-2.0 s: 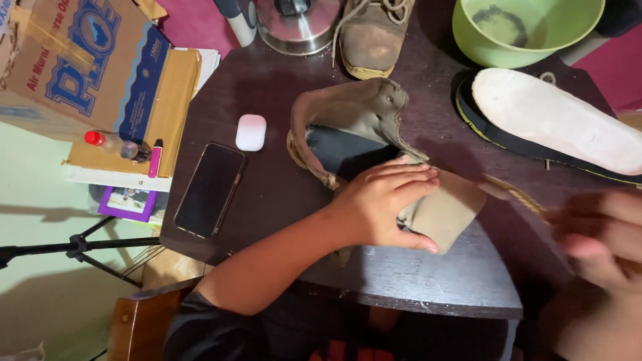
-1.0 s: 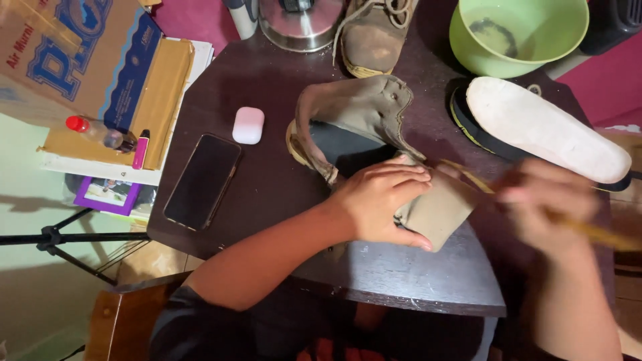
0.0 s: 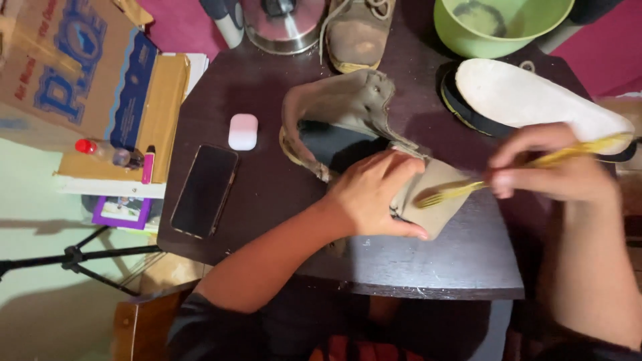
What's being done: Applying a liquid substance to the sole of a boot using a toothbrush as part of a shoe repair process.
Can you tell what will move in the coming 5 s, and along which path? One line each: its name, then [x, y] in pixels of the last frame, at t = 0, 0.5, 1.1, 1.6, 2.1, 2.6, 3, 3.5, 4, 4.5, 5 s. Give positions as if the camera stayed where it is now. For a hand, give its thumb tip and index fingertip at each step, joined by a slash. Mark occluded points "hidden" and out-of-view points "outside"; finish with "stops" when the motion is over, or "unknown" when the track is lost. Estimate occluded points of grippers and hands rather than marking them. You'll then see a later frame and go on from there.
yellow translucent toothbrush: [524, 167] [512, 160] [505, 169] [475, 170] [521, 161] [507, 182] [538, 160] [508, 190] [517, 175] [536, 173] [527, 219]
left hand: [422, 242]/[417, 174] [426, 243]/[433, 169] [425, 244]/[442, 176] [426, 244]/[430, 165] [422, 242]/[426, 161] [422, 244]/[425, 164] [424, 242]/[426, 165] [421, 244]/[427, 168] [417, 240]/[424, 169] [411, 240]/[423, 168] [408, 240]/[425, 167]
right hand: [506, 183]/[504, 168] [478, 171]/[485, 161] [484, 173]/[490, 170] [457, 175]/[459, 182] [493, 171]/[503, 172] [492, 187]/[503, 182] [514, 174]/[524, 172] [492, 201]/[501, 193] [505, 187]/[514, 181] [494, 195]/[505, 190] [472, 237]/[497, 237]

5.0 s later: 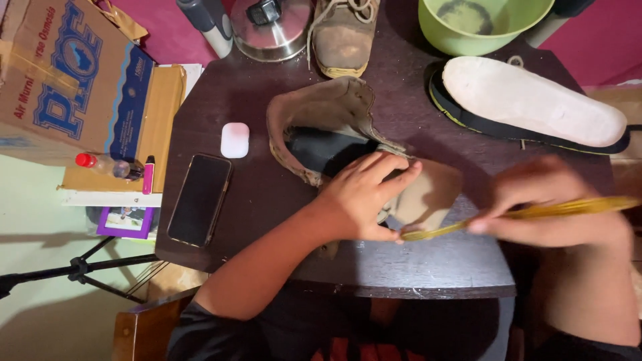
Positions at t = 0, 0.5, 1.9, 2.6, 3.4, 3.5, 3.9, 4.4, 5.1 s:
yellow translucent toothbrush: [517, 215] [519, 206] [529, 200] [522, 166] [512, 160] [496, 181] [517, 154] [509, 141] [483, 136]
left hand: [405, 239]/[419, 166] [401, 237]/[431, 185] [409, 206]/[430, 185] [393, 210]/[418, 199] [403, 240]/[393, 210] [402, 240]/[393, 210] [405, 236]/[396, 211] [422, 232]/[409, 224] [422, 235]/[399, 229]
right hand: [464, 234]/[488, 233] [472, 220]/[502, 220] [483, 220]/[506, 219] [506, 191]/[501, 181] [496, 185]/[489, 185] [493, 193]/[484, 189] [501, 173]/[497, 168] [486, 136]/[502, 149] [463, 132]/[484, 127]

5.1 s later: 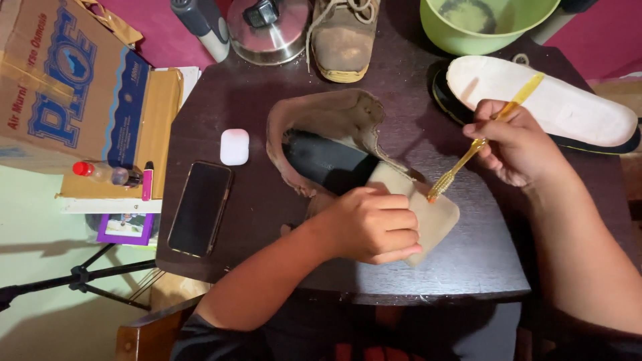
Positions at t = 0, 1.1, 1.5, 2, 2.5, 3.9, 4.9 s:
yellow translucent toothbrush: [485, 136] [543, 146] [496, 234] [495, 239] [519, 246] [486, 220] [464, 221]
left hand: [426, 241]/[403, 235] [419, 262]/[415, 221] [420, 263]/[416, 219] [417, 262]/[415, 219] [419, 262]/[419, 218] [418, 261]/[416, 221] [418, 256]/[412, 220]
right hand: [465, 132]/[487, 128] [519, 141]/[523, 153] [454, 233]/[469, 222] [463, 240]/[475, 226] [456, 241]/[471, 221] [450, 224]/[459, 211] [431, 212]/[460, 214]

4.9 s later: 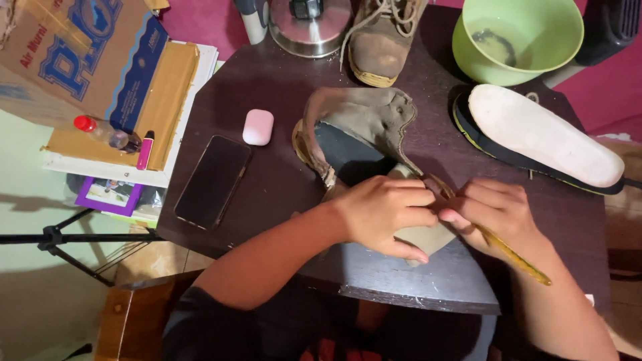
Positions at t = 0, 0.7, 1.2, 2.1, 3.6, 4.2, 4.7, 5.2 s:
yellow translucent toothbrush: [481, 229] [546, 230] [493, 224] [526, 255] [526, 238] [524, 219] [521, 200] [531, 170]
left hand: [428, 259]/[427, 224] [429, 258]/[427, 225] [429, 259]/[427, 225] [433, 263]/[431, 227] [425, 267]/[428, 227] [387, 148]/[404, 124] [417, 204]/[441, 160] [425, 202]/[441, 186]
right hand: [453, 216]/[476, 223] [488, 211]/[499, 225] [456, 214]/[465, 212] [495, 246]/[484, 227] [483, 226]/[490, 229] [518, 225]/[505, 206] [508, 205]/[514, 197] [523, 181]/[547, 156]

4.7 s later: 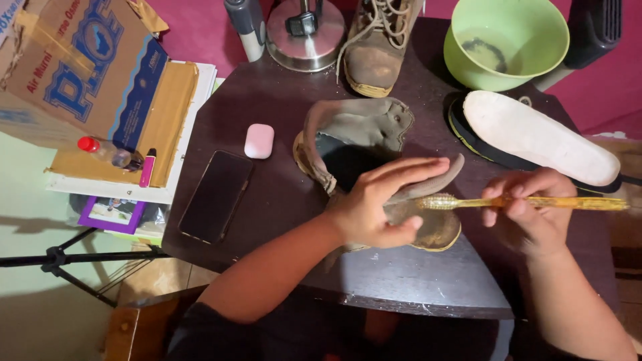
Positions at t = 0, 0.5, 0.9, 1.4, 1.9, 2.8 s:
yellow translucent toothbrush: [522, 203] [530, 173] [514, 175] [523, 161] [508, 189] [525, 175]
unlaced brown boot: [371, 178] [370, 178] [370, 176] [373, 174] [374, 174] [386, 172]
left hand: [420, 211]/[441, 166] [427, 208]/[443, 192] [427, 209]/[445, 198] [424, 201]/[442, 190] [427, 206]/[444, 198] [431, 200]/[446, 192]
right hand: [509, 208]/[514, 200] [522, 184]/[544, 159] [520, 175]/[540, 138] [517, 166]/[540, 144] [523, 178]/[531, 145] [543, 162]/[549, 146]

